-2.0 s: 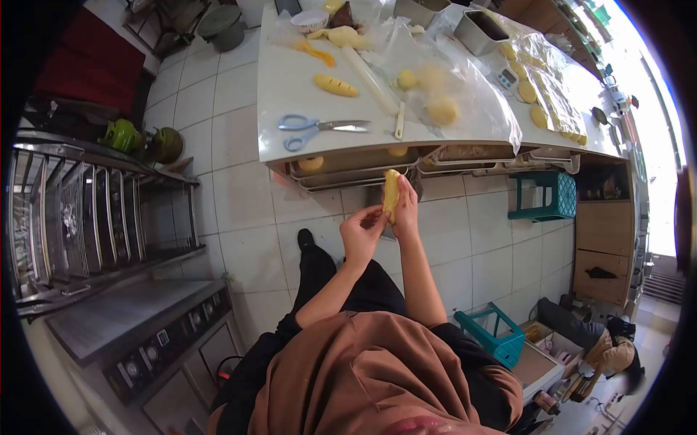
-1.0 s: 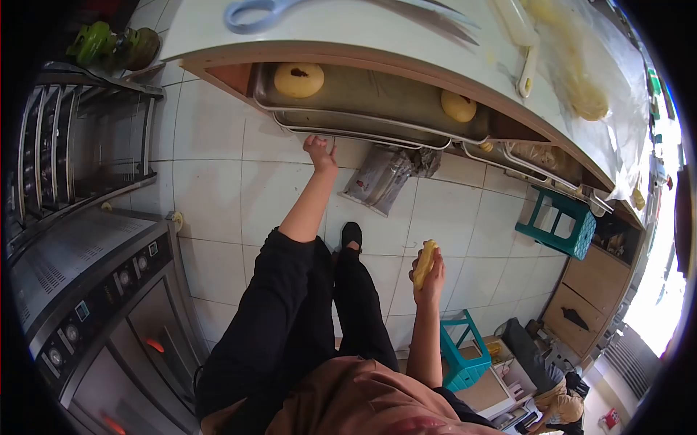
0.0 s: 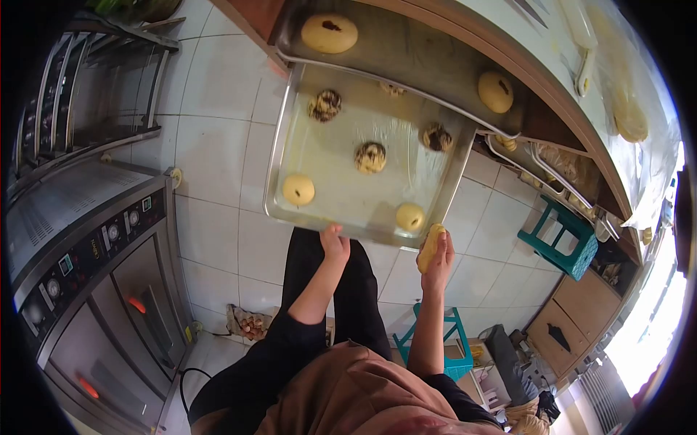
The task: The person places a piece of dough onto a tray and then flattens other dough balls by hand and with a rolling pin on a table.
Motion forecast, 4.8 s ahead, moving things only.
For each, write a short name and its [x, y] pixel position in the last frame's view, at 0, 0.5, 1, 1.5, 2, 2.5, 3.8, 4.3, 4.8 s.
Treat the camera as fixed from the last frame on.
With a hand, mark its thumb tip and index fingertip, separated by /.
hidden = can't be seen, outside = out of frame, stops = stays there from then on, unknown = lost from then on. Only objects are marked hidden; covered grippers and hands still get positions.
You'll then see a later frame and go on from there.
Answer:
oblong scored dough roll: [430, 247] [430, 195] [427, 137] [431, 144] stops
oblong scored dough roll: hidden hidden hidden hidden hidden hidden hidden [326, 125] [318, 97]
metal baking tray with buns: [368, 147] [358, 177] [359, 180] [358, 179] [360, 179] [358, 177] [354, 172] stops
left hand: [337, 226]/[334, 219] [318, 280]/[314, 283] [318, 282]/[314, 283] [318, 281]/[315, 282] [318, 281]/[316, 279] stops
right hand: [444, 234]/[431, 230] [431, 187]/[432, 175] [421, 151]/[435, 122] [424, 159]/[439, 135] [440, 164]/[459, 139] [467, 160]/[475, 141] unknown

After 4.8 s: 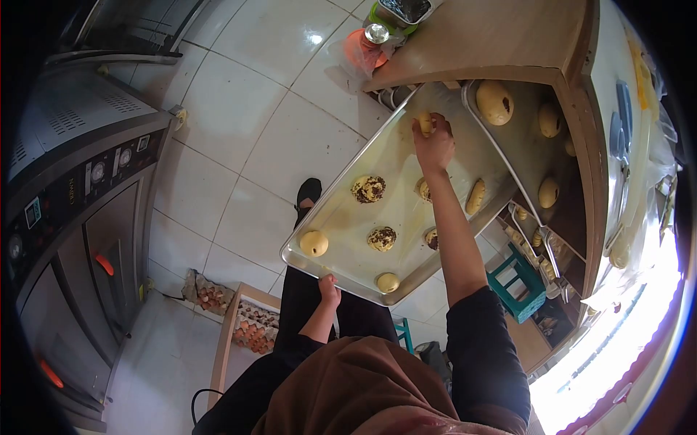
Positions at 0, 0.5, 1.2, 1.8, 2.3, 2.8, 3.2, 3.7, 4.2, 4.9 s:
metal baking tray with buns: [401, 196] [401, 196] [401, 195] [447, 177] [483, 178] hidden hidden hidden hidden hidden
left hand: [334, 279]/[330, 275] [334, 279]/[328, 272] [332, 279]/[329, 274] [400, 210]/[399, 202] [453, 213]/[449, 194] unknown
right hand: [416, 121]/[430, 117] [412, 129]/[438, 110] [448, 195]/[453, 190] [436, 316]/[434, 312] [482, 334]/[477, 331] [655, 156]/[660, 160] [643, 158]/[646, 163] [644, 162]/[643, 161] [649, 166]/[648, 165] unknown

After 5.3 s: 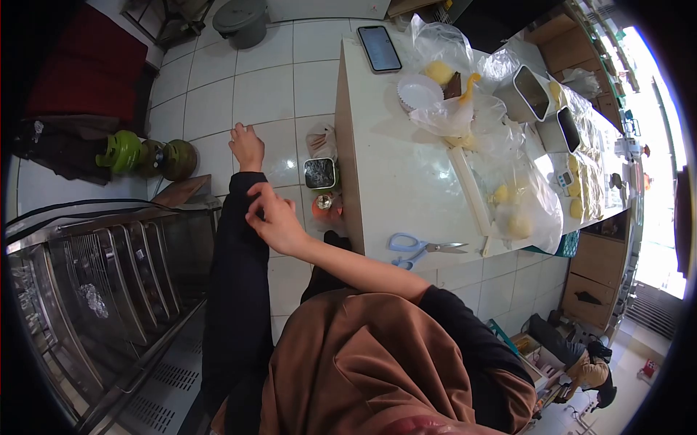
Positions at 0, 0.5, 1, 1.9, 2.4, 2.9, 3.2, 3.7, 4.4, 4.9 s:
blue-handled scissors: [425, 248] [425, 248] [425, 248] [425, 248] [444, 235] [518, 204] [554, 171] [542, 176] [535, 177] [536, 175]
clear plastic cover sheet: [526, 200] [526, 200] [526, 200] [526, 200] [531, 201] [545, 209] [571, 139] [551, 189] [567, 194] [560, 198]
yellow dough ball: [521, 225] [521, 225] [521, 225] [521, 225] [521, 225] [521, 225] [521, 225] [521, 225] [525, 239] [517, 267]
left hand: [252, 137]/[250, 131] [204, 135]/[209, 135] [287, 142]/[288, 138] [430, 262]/[439, 238] [450, 246]/[449, 236] [527, 211]/[525, 209] [564, 164]/[563, 162] [546, 185]/[545, 180] [540, 183]/[537, 172] [525, 179]/[537, 168]
right hand: [250, 218]/[251, 198] [255, 318]/[239, 287] [250, 261]/[226, 251] [529, 253]/[530, 251] [542, 229]/[545, 216] [549, 249]/[553, 230] [555, 221]/[562, 217] [579, 218]/[584, 219] [526, 249]/[532, 236] [523, 281]/[524, 257]

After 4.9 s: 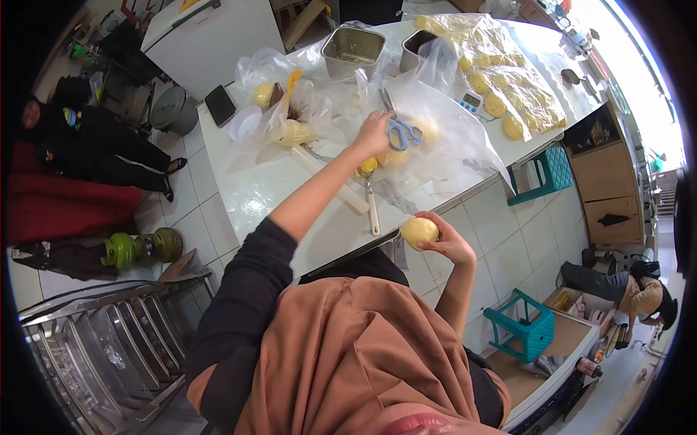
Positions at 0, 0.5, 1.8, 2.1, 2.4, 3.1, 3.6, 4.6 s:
yellow dough ball: [419, 232] [398, 190] [281, 232] stops
white rolling pin: [330, 181] [320, 196] [192, 297] [191, 284] [195, 300] [193, 290] [196, 286] [193, 234]
left hand: [382, 133]/[391, 112] [291, 198]/[301, 187] [204, 309]/[190, 307] [202, 300]/[189, 297] [206, 313]/[193, 312] [206, 303]/[195, 301] [209, 299]/[197, 297] [208, 252]/[195, 246]
right hand: [418, 246]/[417, 216] [388, 208]/[393, 169] [285, 192]/[288, 166] [212, 249]/[205, 235] [231, 217]/[222, 204] [223, 261]/[219, 242] [258, 272]/[249, 254] [286, 207]/[282, 168]

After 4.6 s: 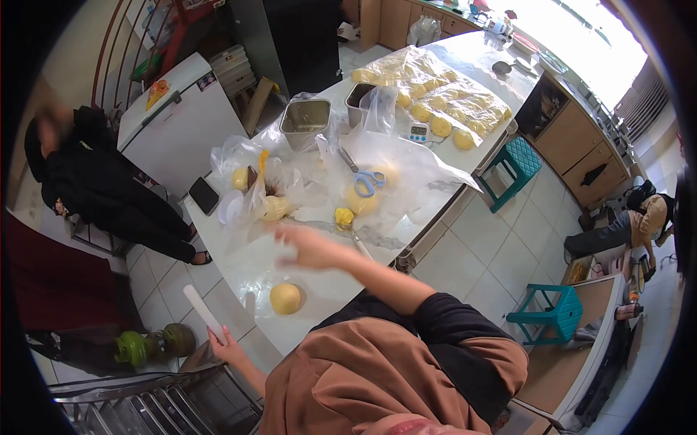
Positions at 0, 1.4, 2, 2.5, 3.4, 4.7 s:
yellow dough ball: [286, 298] [284, 296] [279, 295] [282, 294] [282, 291] [268, 297]
white rolling pin: [205, 313] [212, 315] [211, 316] [212, 316] [213, 315] [219, 314]
right hand: [283, 267]/[272, 235] [294, 303]/[266, 290] [288, 302]/[268, 295] [287, 303]/[270, 288] [289, 300]/[269, 282] [281, 306]/[245, 283]

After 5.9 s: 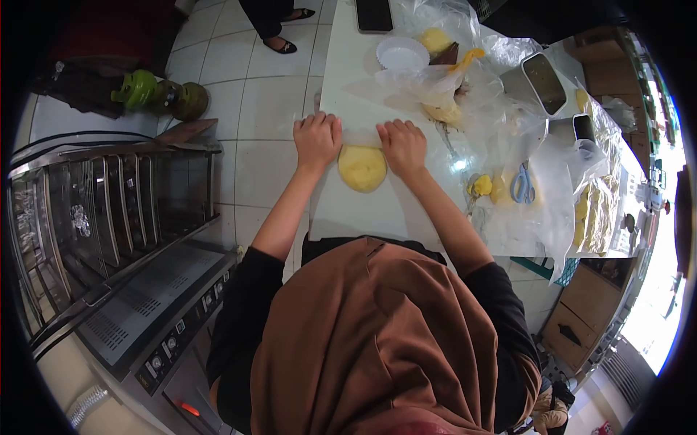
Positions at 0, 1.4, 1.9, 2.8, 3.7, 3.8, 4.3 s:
yellow dough ball: [362, 167] [358, 176] [360, 197] [351, 165] stops
white rolling pin: [360, 139] [340, 230] [251, 215] [347, 169] [350, 162] [350, 162] [349, 210]
left hand: [338, 119]/[331, 124] [305, 240]/[300, 229] [250, 238]/[237, 231] [328, 170]/[320, 140] [317, 142]/[312, 141] [318, 130]/[313, 120] [334, 203]/[327, 178]
right hand: [379, 127]/[389, 137] [360, 166]/[362, 139] [367, 182]/[362, 174] [373, 173]/[381, 145] [378, 152]/[387, 150] [378, 133]/[387, 126] [363, 217]/[371, 190]

